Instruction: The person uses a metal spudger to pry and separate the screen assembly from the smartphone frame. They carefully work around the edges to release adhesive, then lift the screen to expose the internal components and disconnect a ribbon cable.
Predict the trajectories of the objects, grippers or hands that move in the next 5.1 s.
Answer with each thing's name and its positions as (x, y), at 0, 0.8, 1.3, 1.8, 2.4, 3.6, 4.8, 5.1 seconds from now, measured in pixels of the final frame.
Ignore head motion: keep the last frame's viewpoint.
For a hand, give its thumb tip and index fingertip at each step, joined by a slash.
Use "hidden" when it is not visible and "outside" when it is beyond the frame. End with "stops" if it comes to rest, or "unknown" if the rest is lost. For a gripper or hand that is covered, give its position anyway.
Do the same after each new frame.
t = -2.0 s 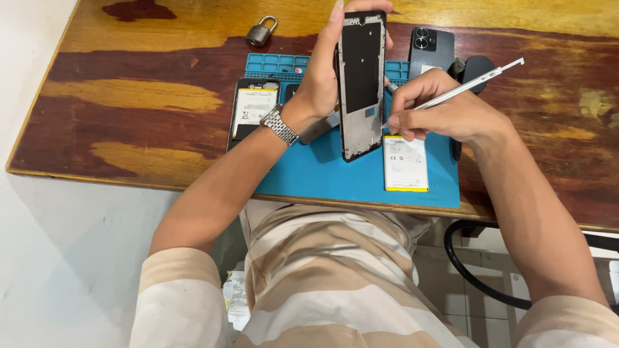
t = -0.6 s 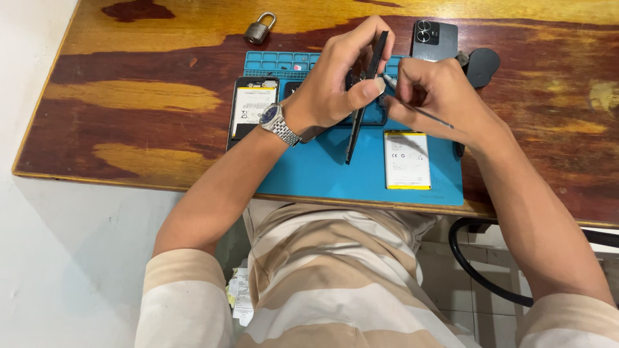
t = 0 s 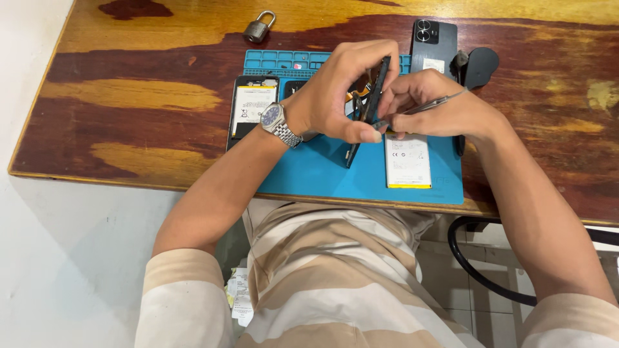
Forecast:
smartphone chassis with circuit board: (369, 110) (370, 111) (371, 110) (370, 111) (359, 109) stops
metal spudger: (424, 107) (426, 105) (424, 99) (424, 99) (414, 104) (404, 110) stops
left hand: (377, 140)/(375, 84) (378, 139)/(375, 86) (381, 141)/(375, 85) (380, 140)/(374, 83) (371, 135)/(358, 82) (366, 136)/(349, 84) (372, 135)/(355, 83) (372, 135)/(355, 84)
right hand: (393, 128)/(382, 120) (392, 129)/(384, 124) (389, 118)/(380, 122) (386, 113)/(379, 124) (381, 116)/(369, 135) (378, 126)/(372, 149) stops

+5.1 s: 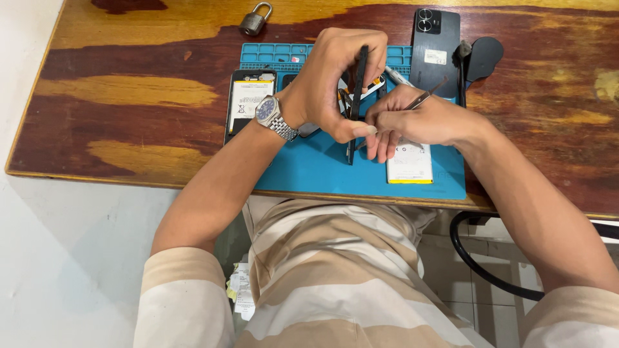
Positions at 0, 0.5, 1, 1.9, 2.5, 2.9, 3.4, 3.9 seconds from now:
metal spudger: (406, 108) (406, 108) (405, 112) (397, 115) (395, 114) (390, 111) (389, 116) (437, 84)
left hand: (373, 130)/(355, 77) (373, 129)/(354, 76) (373, 129)/(353, 78) (369, 132)/(353, 78) (366, 133)/(351, 78) (367, 133)/(348, 79) (365, 134)/(349, 80) (357, 48)/(385, 28)
right hand: (375, 123)/(374, 145) (375, 121)/(373, 145) (375, 126)/(370, 150) (371, 130)/(366, 152) (367, 129)/(364, 149) (364, 123)/(361, 148) (361, 130)/(366, 154) (409, 74)/(395, 65)

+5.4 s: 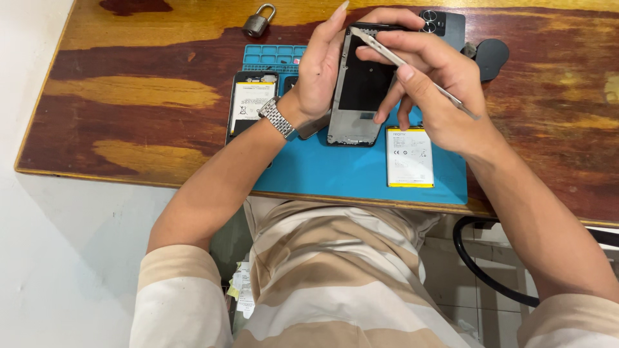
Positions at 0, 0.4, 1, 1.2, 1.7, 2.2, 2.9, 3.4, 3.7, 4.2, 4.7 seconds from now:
metal spudger: (413, 72) (407, 93) (392, 115) (389, 119) (391, 125) (381, 134) (391, 134) stops
left hand: (335, 7)/(408, 29) (321, 8)/(399, 43) (335, 5)/(403, 40) (333, 6)/(397, 33) (350, 21)/(403, 37) (345, 15)/(400, 36) (349, 16)/(409, 36) stops
right hand: (405, 67)/(383, 38) (392, 88)/(366, 67) (375, 110)/(349, 96) (373, 117)/(346, 98) (364, 111)/(363, 112) (354, 124)/(366, 128) (363, 123)/(370, 137) stops

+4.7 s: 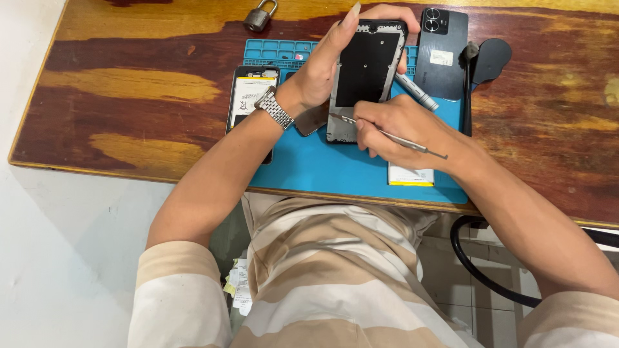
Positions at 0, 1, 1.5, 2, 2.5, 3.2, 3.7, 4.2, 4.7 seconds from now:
smartphone chassis with circuit board: (365, 81) (365, 81) (390, 96) (421, 136) (377, 67) (369, 74) outside outside outside
metal spudger: (389, 134) (386, 145) (402, 144) (443, 134) (421, 125) (473, 81) hidden hidden hidden
phone screen panel with orange ribbon cable: (313, 119) (313, 119) (313, 119) (313, 119) (313, 119) (313, 119) (313, 119) (347, 92) (351, 86)
left hand: (349, 13)/(409, 33) (344, 14)/(405, 34) (418, 119)/(439, 63) (441, 153)/(468, 100) (403, 70)/(419, 23) outside/(413, 17) outside outside outside
right hand: (360, 124)/(368, 137) (356, 138)/(367, 141) (374, 154)/(375, 137) (399, 154)/(383, 132) (387, 127)/(381, 136) (443, 62)/(432, 77) (417, 64)/(411, 51) (379, 104)/(368, 45) (379, 106)/(368, 50)

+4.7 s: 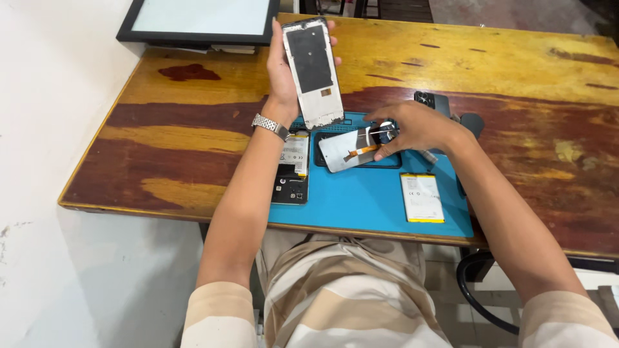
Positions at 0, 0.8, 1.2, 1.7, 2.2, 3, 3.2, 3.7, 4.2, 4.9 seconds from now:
smartphone chassis with circuit board: (312, 72) (301, 72) (316, 79) (328, 81) (358, 83) (362, 88) (361, 89) (356, 82) (356, 79) (368, 71)
metal spudger: hidden (441, 69) (409, 151) (378, 118) (379, 120) (380, 124) (381, 125) (384, 119) hidden hidden
phone screen panel with orange ribbon cable: (359, 145) (418, 62) (401, 72) (374, 86) (385, 66) (379, 74) (376, 82) (375, 74) (375, 71) hidden
left hand: (274, 22)/(331, 23) (257, 26)/(311, 24) (272, 32)/(326, 30) (287, 41)/(330, 29) (341, 63)/(348, 36) (350, 62)/(353, 47) (334, 49)/(337, 52) (329, 51)/(336, 32) (330, 54)/(340, 29) (329, 54)/(331, 36)
right hand: (378, 163)/(366, 119) (417, 77)/(408, 61) (385, 108)/(375, 86) (361, 122)/(381, 113) (375, 105)/(390, 104) (365, 112)/(376, 86) (365, 112)/(368, 88) (359, 114)/(375, 77) (365, 112)/(372, 86) (383, 92)/(382, 86)

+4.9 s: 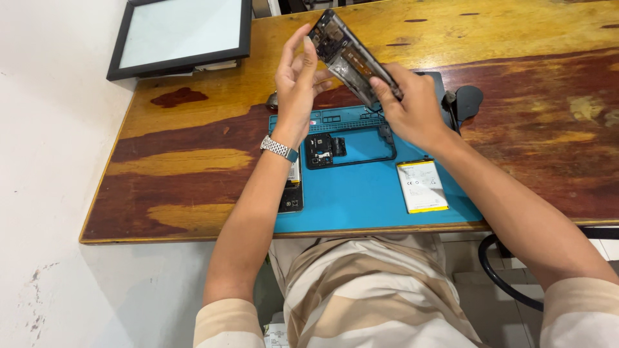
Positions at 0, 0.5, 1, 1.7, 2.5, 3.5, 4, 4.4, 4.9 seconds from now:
smartphone chassis with circuit board: (355, 61) (349, 74) (363, 60) (361, 75) (362, 70) (331, 122) (330, 123) (333, 124) (335, 127)
metal spudger: hidden hidden (421, 70) (401, 88) (379, 107) hidden hidden hidden (350, 164)
left hand: (311, 51)/(312, 32) (317, 44)/(332, 44) (360, 79)/(352, 45) (350, 71)/(352, 60) (360, 72)/(351, 55) (291, 70)/(300, 85) (290, 72)/(301, 86) (299, 74)/(304, 91) (308, 75)/(310, 91)
right hand: (373, 79)/(373, 73) (378, 77)/(374, 88) (396, 56)/(382, 74) (368, 86)/(374, 51) (364, 120)/(372, 56) (343, 154)/(326, 111) (342, 155)/(325, 107) (344, 158)/(324, 106) (341, 162)/(327, 108)

